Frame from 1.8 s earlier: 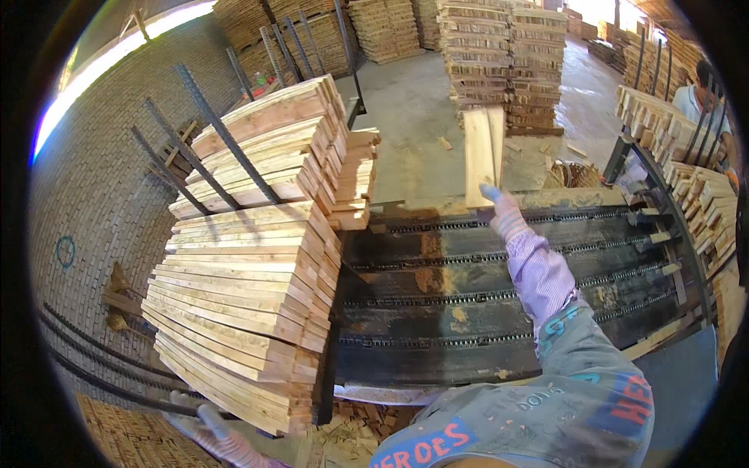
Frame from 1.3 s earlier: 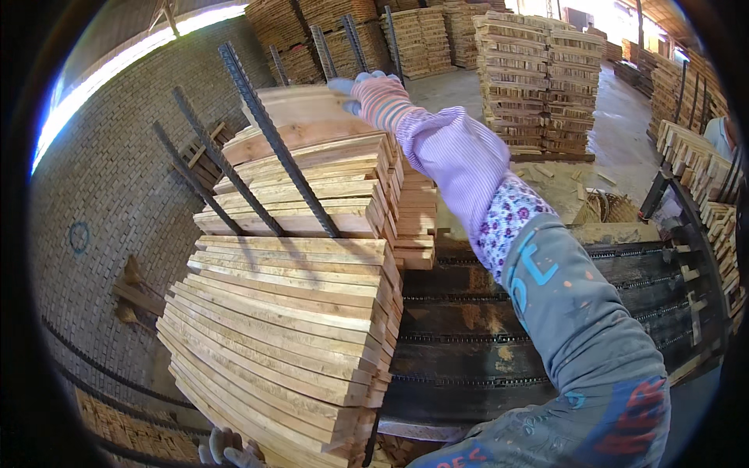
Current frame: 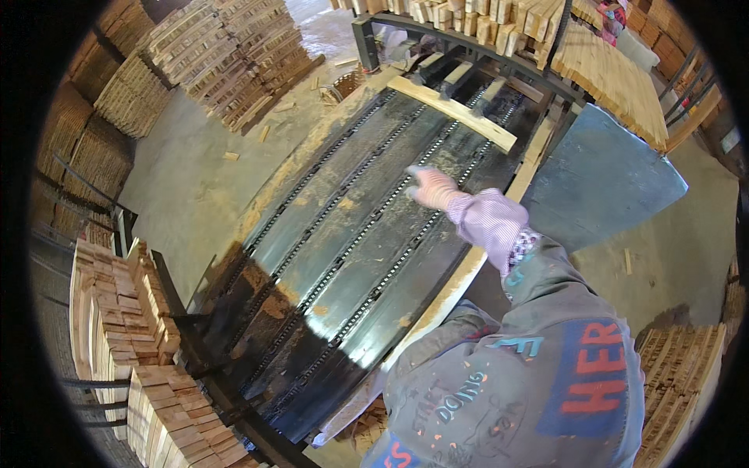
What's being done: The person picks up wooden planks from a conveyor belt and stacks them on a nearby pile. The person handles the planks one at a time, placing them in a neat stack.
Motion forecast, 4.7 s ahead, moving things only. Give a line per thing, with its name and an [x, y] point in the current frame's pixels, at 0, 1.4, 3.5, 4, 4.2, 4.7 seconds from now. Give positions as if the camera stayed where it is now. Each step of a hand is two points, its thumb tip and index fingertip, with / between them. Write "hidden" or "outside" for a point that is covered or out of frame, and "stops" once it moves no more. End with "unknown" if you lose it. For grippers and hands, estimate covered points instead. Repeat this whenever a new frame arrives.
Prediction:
long wooden plank: [452, 113] [388, 113] hidden hidden hidden hidden
bunch of wooden planks: hidden hidden [493, 67] [504, 54] [506, 53] [506, 38]
left hand: outside [454, 195]/[423, 188] [642, 57]/[637, 50] [626, 57]/[620, 52] [582, 64]/[574, 65] [568, 80]/[561, 81]
right hand: [407, 190]/[409, 169] [480, 170]/[473, 170] [531, 95]/[516, 93] [537, 85]/[528, 67] [537, 78]/[524, 67] [543, 70]/[532, 54]

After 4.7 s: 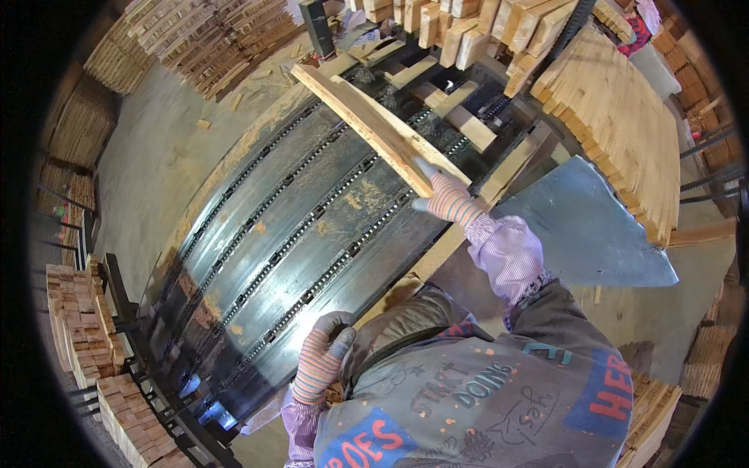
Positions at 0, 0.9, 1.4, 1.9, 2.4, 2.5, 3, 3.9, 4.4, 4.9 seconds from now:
bunch of wooden planks: [363, 131] [406, 94] [427, 98] [418, 127] [438, 111] [436, 110] [441, 70] outside hidden hidden
bunch of wooden planks: hidden hidden hidden hidden hidden hidden [503, 54] [503, 54] [473, 61] [443, 69]
left hand: [353, 333]/[351, 318] [414, 278]/[410, 268] [445, 216]/[440, 209] [445, 170]/[435, 168] [485, 162]/[477, 161] [484, 167]/[471, 167] [445, 149]/[425, 148] unknown
right hand: [415, 207]/[417, 159] [454, 156]/[453, 119] [469, 144]/[452, 131] [470, 170]/[446, 179] [483, 146]/[465, 142] [485, 158]/[478, 140] [482, 102]/[464, 101] [318, 29]/outside unknown

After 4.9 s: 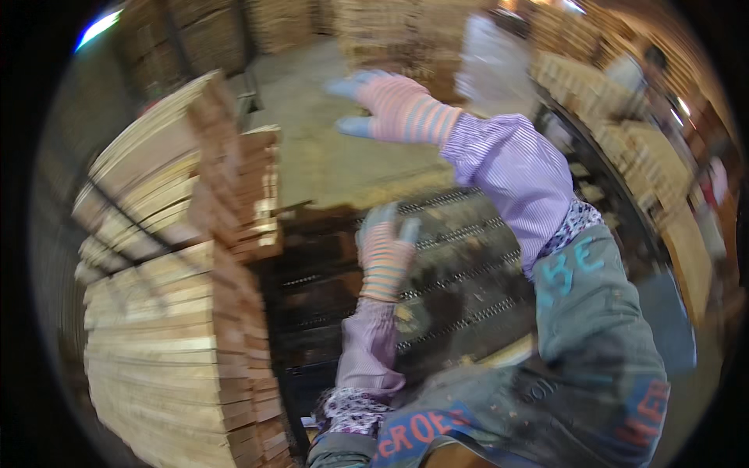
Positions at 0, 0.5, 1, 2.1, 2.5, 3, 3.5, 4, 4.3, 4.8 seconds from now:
bunch of wooden planks: [538, 241] [511, 239] [543, 244] [580, 193] [550, 195] [588, 192] [591, 197] [584, 197] [585, 203] [599, 195]
bunch of wooden planks: hidden [563, 198] [563, 198] [563, 198] [547, 193] [549, 202] [545, 178] [548, 198] [535, 207] [543, 160]
left hand: [409, 224]/[391, 207] [479, 332]/[477, 318] [547, 301]/[536, 297] [577, 227]/[561, 228] [537, 249]/[524, 224] [580, 242]/[566, 232] [577, 243]/[566, 234] [579, 237]/[574, 231] [593, 235]/[580, 229] [602, 233]/[589, 231]
right hand: [344, 135]/[336, 91] [525, 310]/[542, 282] [551, 319]/[536, 303] [594, 236]/[578, 215] [601, 246]/[601, 220] [605, 226]/[594, 218] [597, 226]/[596, 200] [608, 220]/[590, 220] [597, 238]/[585, 220] [596, 205]/[596, 181]

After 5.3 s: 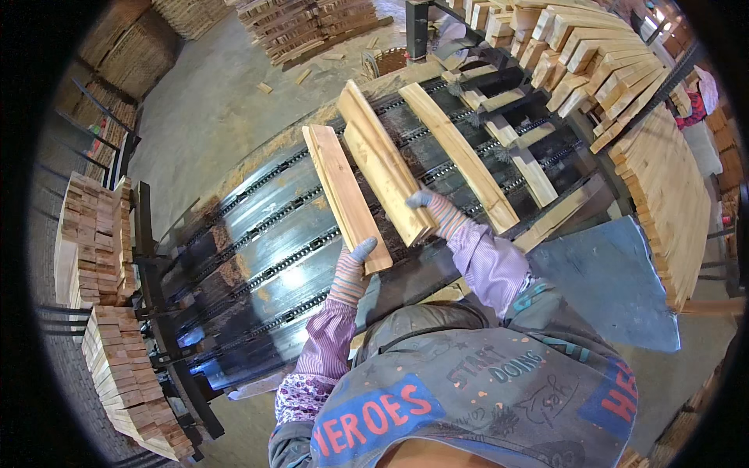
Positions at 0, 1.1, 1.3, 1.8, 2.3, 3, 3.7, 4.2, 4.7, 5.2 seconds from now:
bunch of wooden planks: [345, 197] [385, 211] [393, 211] [379, 212] [359, 211] [351, 234] [313, 230] [142, 357] hidden [135, 461]
bunch of wooden planks: [384, 164] [426, 190] [421, 198] [442, 170] [414, 196] [385, 212] [389, 186] [367, 111] [253, 176] [56, 226]
left hand: [372, 240]/[369, 226] [418, 268]/[401, 236] [430, 269]/[397, 235] [404, 278]/[390, 251] [393, 280]/[373, 247] [349, 272]/[369, 257] [365, 292]/[323, 284] [223, 407]/[173, 393] [126, 431]/[124, 455] [162, 454]/[146, 459]
right hand: [406, 202]/[398, 188] [454, 246]/[436, 230] [434, 262]/[429, 219] [471, 248]/[477, 204] [437, 250]/[423, 228] [389, 281]/[387, 227] [429, 262]/[410, 229] [401, 219]/[403, 197] [364, 218]/[362, 196] [100, 215]/[94, 181]

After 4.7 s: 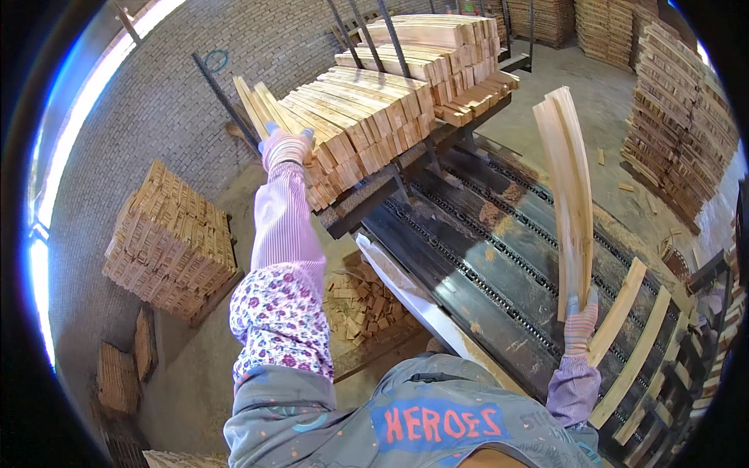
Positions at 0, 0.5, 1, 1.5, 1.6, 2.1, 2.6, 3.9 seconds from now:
bunch of wooden planks: [269, 117] [277, 138] [280, 134] hidden hidden hidden hidden hidden
bunch of wooden planks: [570, 199] [454, 34] [404, 38] hidden hidden hidden hidden hidden
bunch of wooden planks: hidden hidden hidden [567, 268] [567, 268] [553, 280] [579, 285] [630, 337]
bunch of wooden planks: hidden hidden hidden [633, 328] [633, 328] [633, 328] [634, 322] [678, 372]
left hand: [304, 133]/[267, 128] [310, 175]/[283, 155] [315, 184]/[281, 160] [295, 168]/[303, 151] [370, 183]/[376, 164] [522, 299]/[527, 301] [559, 336]/[555, 309] [588, 390]/[608, 376]
right hand: [573, 294]/[584, 285] [498, 84]/[513, 67] [440, 42]/[441, 26] [566, 242]/[592, 230] [543, 280]/[576, 273] [521, 321]/[543, 306] [608, 357]/[622, 349] [654, 404]/[663, 392]

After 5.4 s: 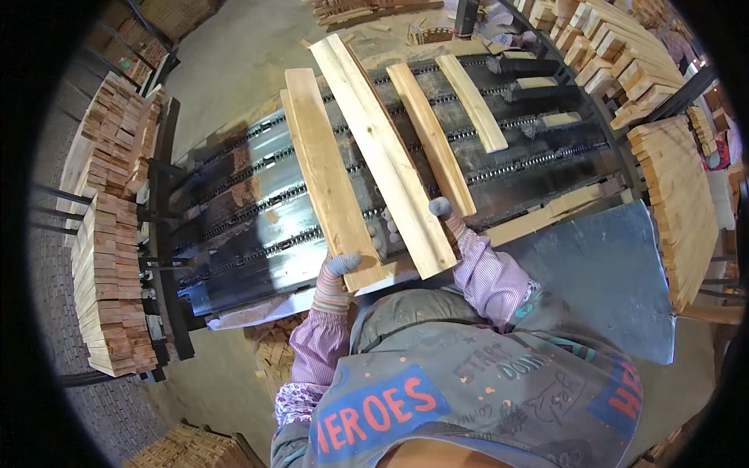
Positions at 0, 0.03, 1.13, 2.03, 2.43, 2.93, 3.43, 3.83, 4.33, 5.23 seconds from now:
bunch of wooden planks: [328, 178] [327, 178] [62, 239] [76, 212] stops
bunch of wooden planks: [384, 154] [382, 153] [361, 61] [224, 25] hidden [68, 175] hidden hidden hidden hidden
long wooden plank: [432, 138] [432, 138] [432, 138] [432, 138] [322, 167] [262, 177] [240, 153] [251, 143] [102, 85] hidden
short wooden plank: [472, 103] [472, 103] [472, 103] [472, 103] [472, 103] [472, 103] [310, 133] [265, 160] hidden hidden
left hand: [356, 257]/[361, 228] [356, 257]/[360, 227] [73, 175]/[76, 199] [315, 224]/[294, 192] [368, 243]/[349, 206] [289, 235]/[288, 207] [253, 207]/[262, 185] [258, 173]/[276, 171] [239, 183]/[243, 169] [93, 112]/[74, 132]
right hand: [431, 204]/[392, 209] [430, 204]/[391, 209] [391, 166]/[386, 127] [255, 108]/[264, 53] [64, 146]/[61, 117] [123, 96]/[121, 73] [312, 168]/[324, 145] [258, 182]/[268, 168] [87, 117]/[108, 84] unknown

